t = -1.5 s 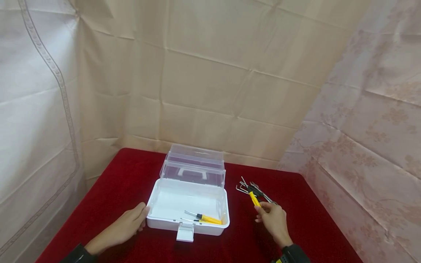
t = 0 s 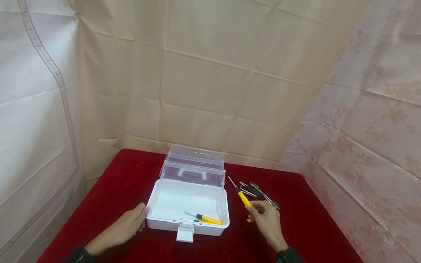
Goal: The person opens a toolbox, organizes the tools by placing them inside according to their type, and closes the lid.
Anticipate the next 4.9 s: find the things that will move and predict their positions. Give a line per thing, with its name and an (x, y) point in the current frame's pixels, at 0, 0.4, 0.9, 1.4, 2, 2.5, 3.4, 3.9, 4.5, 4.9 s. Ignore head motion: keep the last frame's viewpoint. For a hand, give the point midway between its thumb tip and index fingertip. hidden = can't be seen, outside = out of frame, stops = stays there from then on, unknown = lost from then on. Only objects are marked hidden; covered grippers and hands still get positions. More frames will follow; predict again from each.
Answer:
yellow-handled screwdriver: (241, 194) (237, 196) (234, 197) (232, 198) (228, 198) (224, 199) (218, 201) (214, 202) (209, 206) (203, 212)
right hand: (248, 204) (244, 206) (242, 208) (240, 208) (237, 208) (233, 209) (227, 212) (224, 213) (220, 215) (216, 219)

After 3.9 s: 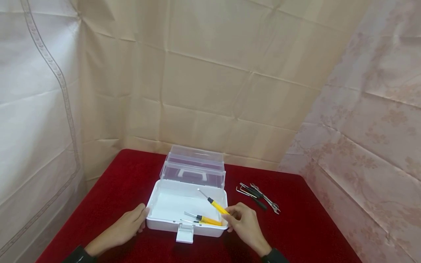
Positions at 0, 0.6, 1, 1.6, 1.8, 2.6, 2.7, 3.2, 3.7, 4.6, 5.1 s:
yellow-handled screwdriver: (214, 203) (209, 207) (203, 212) (203, 218) stops
right hand: (224, 214) (220, 216) (216, 220) (225, 212) (244, 204) (275, 206) (275, 206) (273, 206) (274, 206) (279, 206) (276, 203)

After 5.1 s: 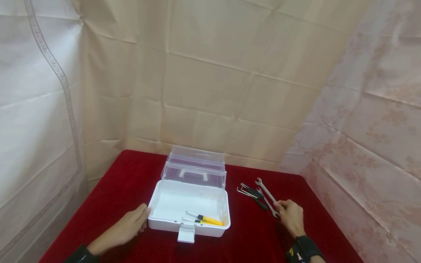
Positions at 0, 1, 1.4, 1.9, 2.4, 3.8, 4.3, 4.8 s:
larger silver open-end wrench: (269, 194) (260, 188) (257, 186) (254, 185) (249, 187) (238, 185) (234, 185) (229, 184)
right hand: (277, 203) (269, 198) (267, 197) (263, 196) (259, 197) (248, 196) (244, 196) (239, 193)

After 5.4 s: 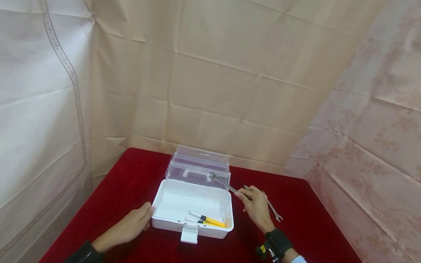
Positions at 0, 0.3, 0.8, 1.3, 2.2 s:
larger silver open-end wrench: (225, 184) (221, 186) (217, 186) (212, 187) (203, 185)
right hand: (237, 194) (234, 194) (230, 192) (226, 191) (218, 190)

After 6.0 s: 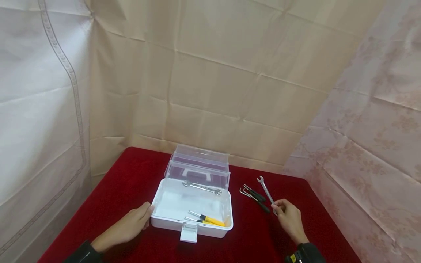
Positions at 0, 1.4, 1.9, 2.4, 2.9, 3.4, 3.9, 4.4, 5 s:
smaller silver open-end wrench: (268, 194) (261, 190) (259, 189) (256, 188) (250, 187) (243, 185) (237, 185) (233, 186) (221, 185)
right hand: (274, 204) (269, 202) (267, 202) (265, 201) (261, 200) (254, 197) (249, 196) (244, 194) (234, 191)

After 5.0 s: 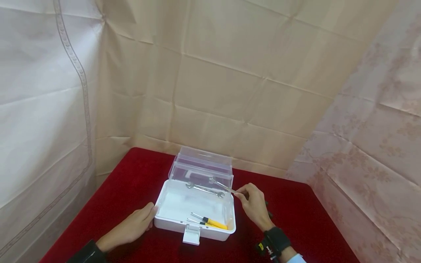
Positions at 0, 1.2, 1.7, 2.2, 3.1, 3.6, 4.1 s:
smaller silver open-end wrench: (224, 187) (208, 187) stops
dark green-handled screwdriver: (261, 206) (261, 206) (261, 206) (261, 206) (262, 203) (263, 198) (261, 195)
right hand: (237, 193) (219, 192) (226, 188) (263, 209) (271, 213) (271, 205) (268, 200)

